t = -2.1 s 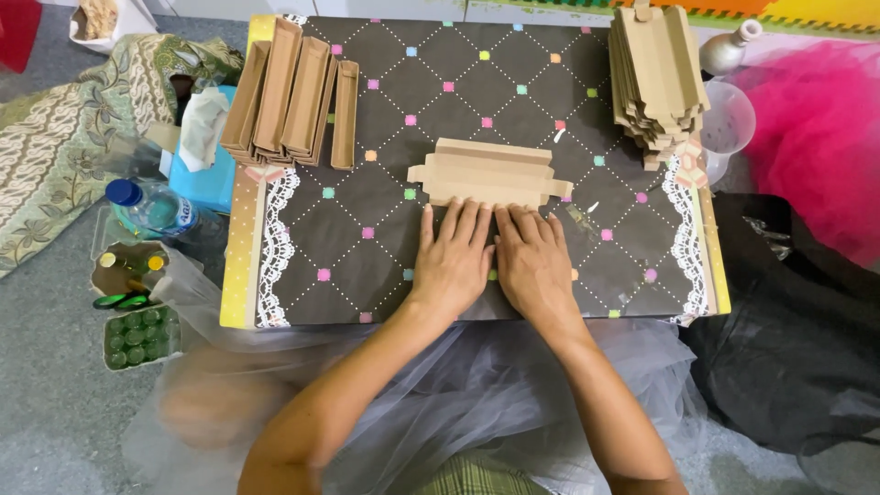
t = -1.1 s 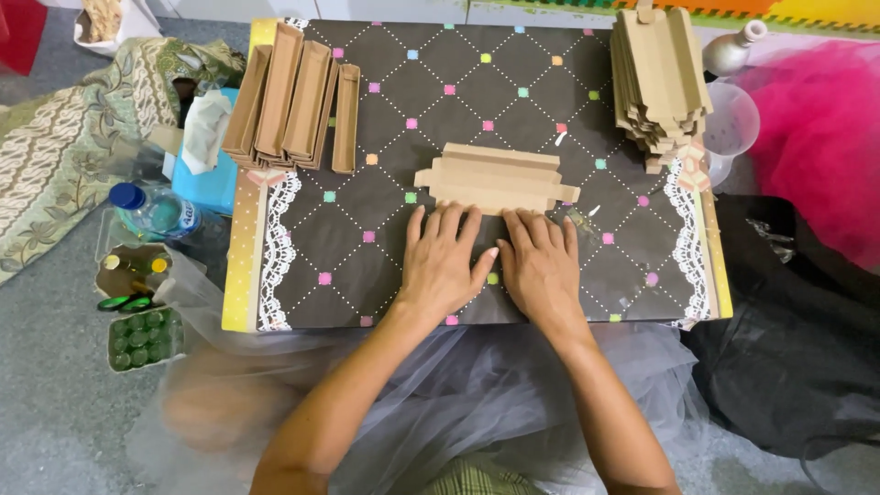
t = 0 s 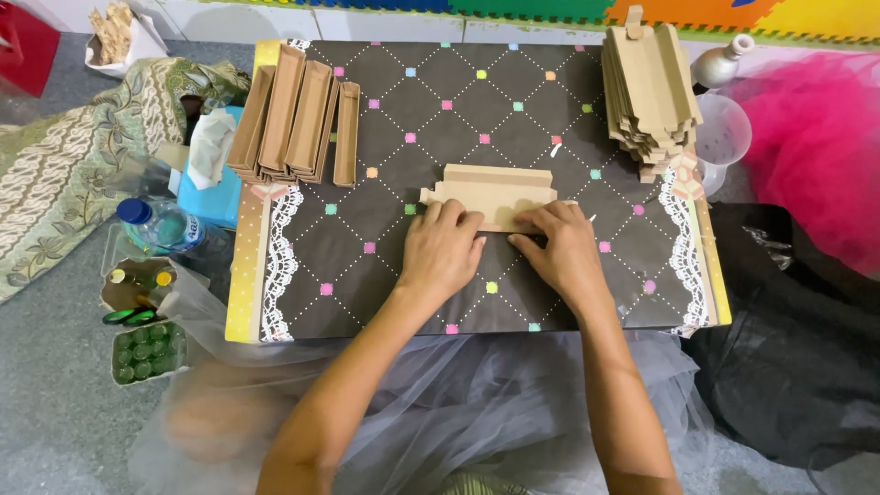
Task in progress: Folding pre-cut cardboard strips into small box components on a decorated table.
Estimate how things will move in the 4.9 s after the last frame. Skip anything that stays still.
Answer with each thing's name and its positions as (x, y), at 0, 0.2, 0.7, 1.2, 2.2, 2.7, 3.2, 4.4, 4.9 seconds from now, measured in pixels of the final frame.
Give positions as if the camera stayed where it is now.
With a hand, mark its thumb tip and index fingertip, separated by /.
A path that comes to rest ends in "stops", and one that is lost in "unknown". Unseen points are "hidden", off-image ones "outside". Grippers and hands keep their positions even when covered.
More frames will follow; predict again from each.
brown cardboard box piece: (496, 201) (495, 208) (495, 206) (496, 202) (496, 209) (498, 218) stops
left hand: (478, 243)/(475, 224) (479, 242)/(476, 236) (470, 222)/(473, 209) (472, 219)/(484, 167) (474, 191)/(473, 197) (471, 206)/(472, 203) (491, 230)/(490, 193) (486, 234)/(481, 193) (491, 235)/(485, 210)
right hand: (515, 240)/(520, 223) (516, 240)/(521, 236) (519, 228)/(524, 193) (511, 222)/(508, 172) (509, 190)/(510, 198) (511, 201)/(508, 204) (503, 214)/(502, 198) (507, 200)/(504, 193) (514, 226)/(513, 216)

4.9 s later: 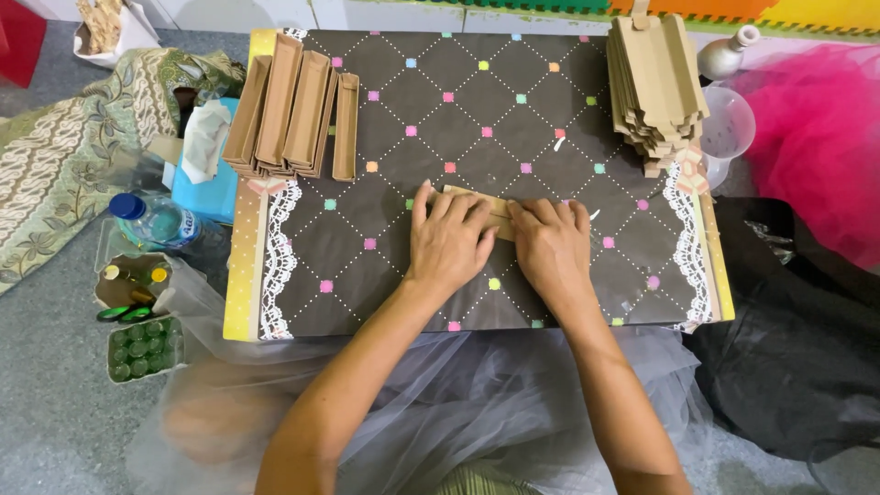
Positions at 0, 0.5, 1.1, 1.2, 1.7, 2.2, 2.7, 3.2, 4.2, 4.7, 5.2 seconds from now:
left hand: (493, 231)/(487, 205) (495, 229)/(497, 205) (496, 238)/(498, 193) (496, 240)/(500, 193) (496, 243)/(496, 194) (497, 244)/(496, 196) (498, 244)/(496, 197) (500, 246)/(495, 197) (482, 211)/(489, 207) stops
right hand: (517, 221)/(515, 211) (504, 240)/(510, 206) (504, 227)/(516, 189) (502, 227)/(510, 189) (503, 230)/(513, 192) (503, 231)/(513, 193) (504, 232)/(518, 194) (508, 226)/(515, 213) (518, 199)/(517, 191) (522, 201)/(515, 199) (523, 213)/(520, 204)

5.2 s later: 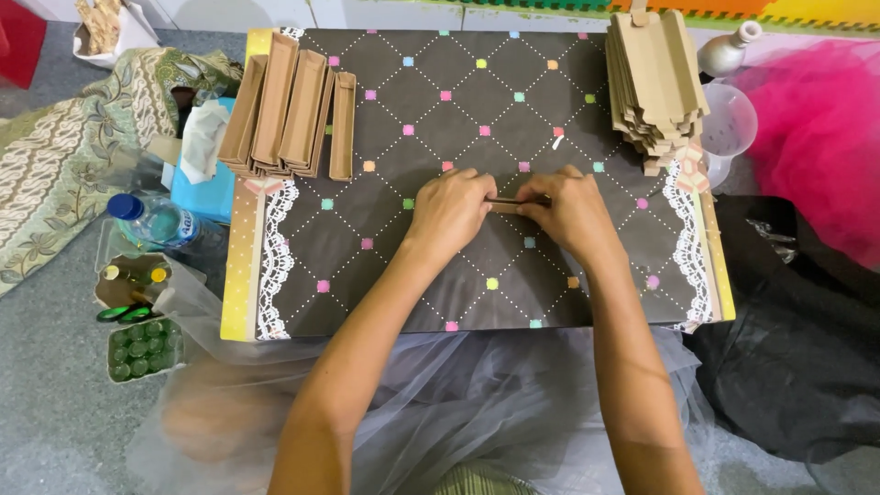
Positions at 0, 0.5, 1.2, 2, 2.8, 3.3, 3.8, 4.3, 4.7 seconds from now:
brown cardboard box piece: (505, 206) (495, 200) (492, 240) (496, 251) (496, 253) (496, 252) (504, 243) (504, 215) (496, 193)
left hand: (484, 209)/(486, 202) (485, 247)/(478, 202) (492, 224)/(494, 179) (492, 230)/(490, 181) (491, 231)/(493, 184) (493, 230)/(494, 183) (478, 199)/(488, 176) (484, 220)/(488, 204) (481, 232)/(491, 176)
right hand: (523, 211)/(519, 202) (512, 196)/(519, 177) (498, 201)/(500, 181) (503, 194)/(503, 180) (497, 191)/(500, 186) (507, 191)/(504, 185) (490, 227)/(506, 190) (514, 224)/(510, 211) (531, 190)/(543, 175)

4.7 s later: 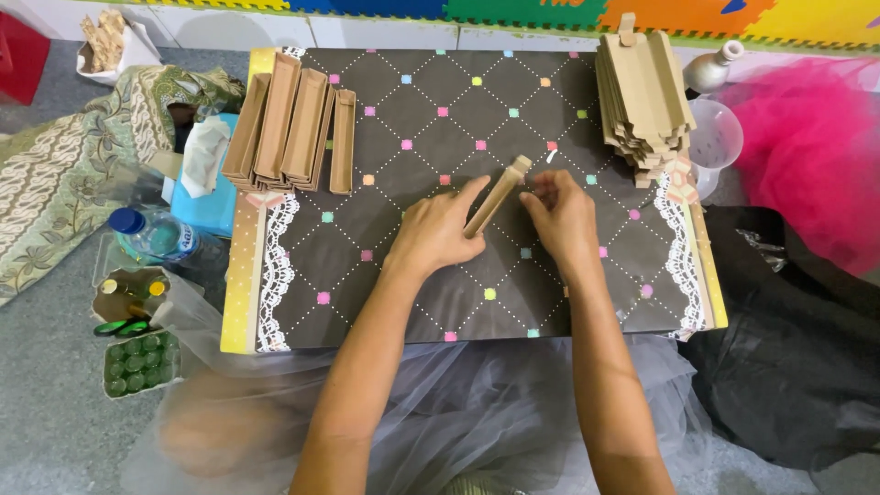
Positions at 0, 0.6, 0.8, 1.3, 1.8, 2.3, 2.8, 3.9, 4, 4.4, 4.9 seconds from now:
brown cardboard box piece: (491, 203) (493, 228) (495, 239) (497, 245) (496, 249) (496, 248) (494, 246) (485, 195) (489, 194) stops
left hand: (476, 242)/(486, 187) (490, 224)/(490, 182) (497, 230)/(495, 186) (497, 238)/(488, 190) (498, 239)/(497, 194) (497, 239)/(495, 191) (477, 216)/(493, 190) (449, 194)/(451, 192) (445, 192)/(447, 189) (441, 188)/(444, 186) (449, 196)/(453, 182)
right hand: (524, 200)/(536, 185) (503, 196)/(507, 186) (503, 203)/(504, 191) (508, 206)/(503, 189) (499, 200)/(502, 192) (500, 199)/(500, 195) (499, 204)/(502, 186) (506, 217)/(519, 202) (512, 215)/(521, 194) (518, 210)/(526, 185) (523, 201)/(528, 188)

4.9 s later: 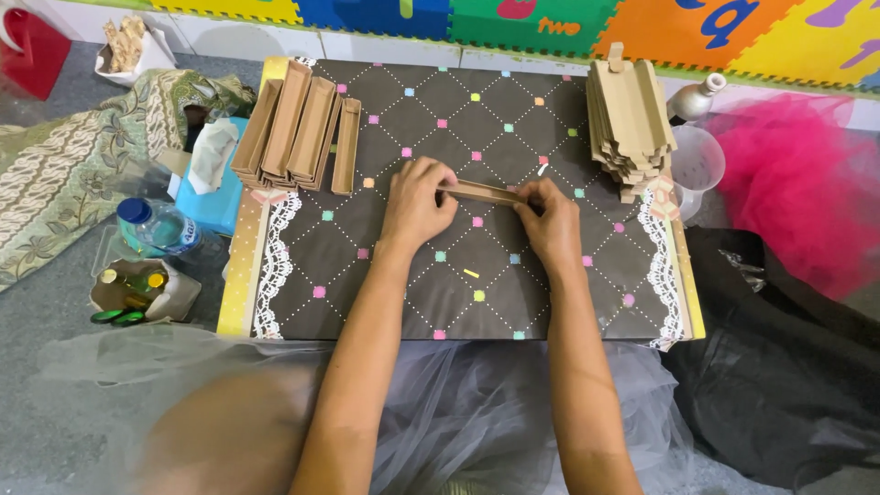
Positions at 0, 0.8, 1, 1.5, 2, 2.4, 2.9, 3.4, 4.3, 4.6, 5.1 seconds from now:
brown cardboard box piece: (484, 194) (483, 203) (485, 203) (480, 195) (480, 199) (486, 191) (475, 203) (481, 219) (463, 201) stops
left hand: (446, 199)/(450, 186) (479, 211)/(480, 212) (478, 213)/(478, 208) (455, 206)/(454, 203) (467, 211)/(470, 194) (472, 213)/(477, 179) (463, 209)/(475, 191) (463, 226)/(461, 222) (418, 210)/(424, 205) (416, 210)/(424, 199) (431, 212)/(432, 208)
right hand: (516, 207)/(521, 194) (492, 216)/(496, 211) (492, 217)/(496, 212) (495, 210)/(501, 203) (491, 211)/(497, 203) (477, 204)/(479, 203) (475, 223)/(483, 214) (495, 230)/(494, 224) (508, 212)/(506, 205) (503, 209)/(503, 204) (490, 214)/(494, 209)

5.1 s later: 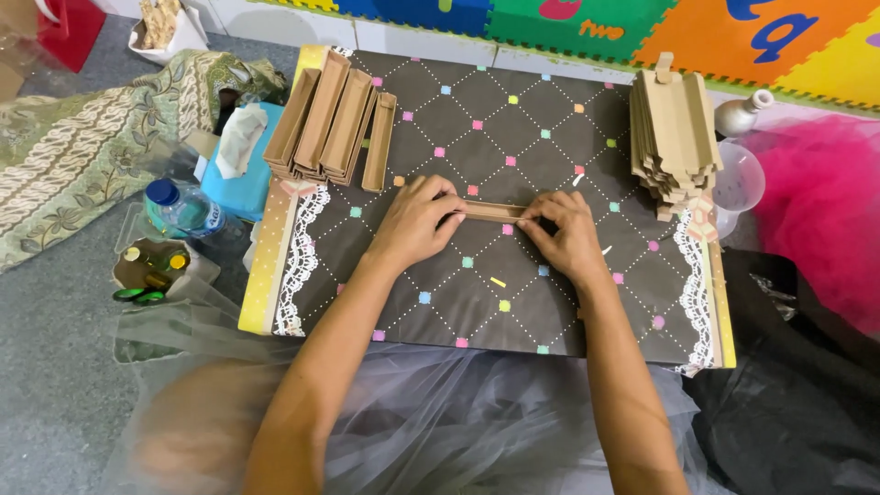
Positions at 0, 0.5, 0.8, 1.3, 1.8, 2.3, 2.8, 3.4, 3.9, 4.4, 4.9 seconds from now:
brown cardboard box piece: (492, 213) (485, 216) (485, 218) (487, 219) (484, 214) (493, 228) (482, 219) (494, 210) (497, 207) (483, 185) (380, 124)
left hand: (459, 218)/(460, 214) (462, 220)/(461, 219) (466, 224)/(465, 222) (472, 227)/(477, 225) (470, 229)/(478, 208) (468, 231)/(486, 221) (467, 224)/(474, 220) (459, 214)/(463, 214) (449, 209)/(462, 205) (441, 206)/(447, 204) (388, 174)/(377, 170)
right hand: (519, 224)/(523, 220) (503, 229)/(503, 224) (501, 232)/(502, 225) (498, 234)/(496, 226) (507, 224)/(509, 211) (490, 232)/(499, 214) (495, 246)/(491, 231) (522, 224)/(524, 217) (537, 218)/(537, 213) (532, 210)/(541, 193) (531, 208)/(541, 200)

